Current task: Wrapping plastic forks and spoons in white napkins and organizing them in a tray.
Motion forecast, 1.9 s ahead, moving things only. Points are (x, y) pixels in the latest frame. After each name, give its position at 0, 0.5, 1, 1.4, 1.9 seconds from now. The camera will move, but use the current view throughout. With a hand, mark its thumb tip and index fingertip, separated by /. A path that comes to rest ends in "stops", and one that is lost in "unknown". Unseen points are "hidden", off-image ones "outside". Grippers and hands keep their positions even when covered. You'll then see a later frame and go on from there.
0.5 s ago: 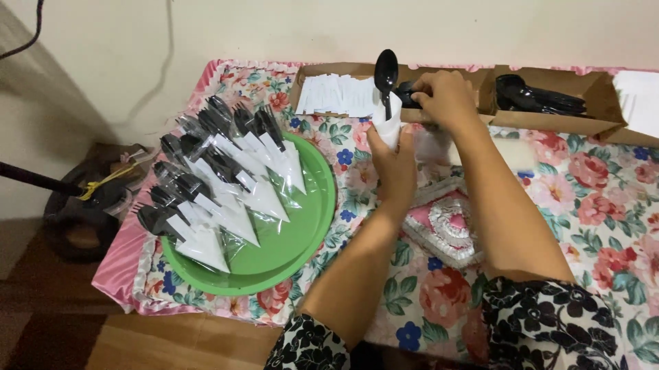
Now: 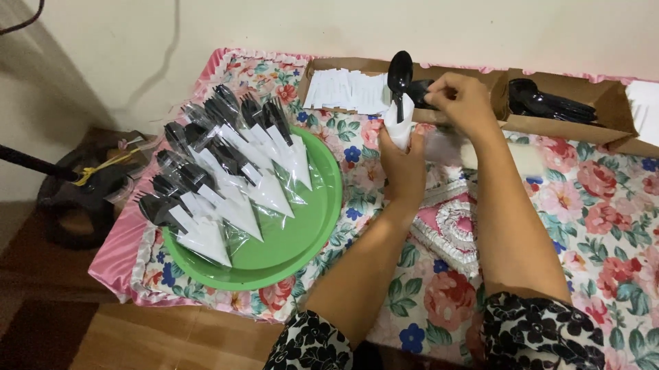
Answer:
white napkin cone with black plastic spoon: (398, 108) (409, 106) (418, 105) (417, 105) (425, 106)
black plastic fork: (428, 92) (484, 68) (473, 53) (446, 74) (467, 55)
left hand: (423, 129)/(394, 123) (428, 129)/(409, 121) (434, 128)/(423, 118) (437, 127)/(419, 116) (441, 128)/(426, 120)
right hand: (427, 97)/(426, 90) (483, 26)/(491, 38) (515, 5)/outside (456, 43)/(467, 46) (487, 21)/(499, 21)

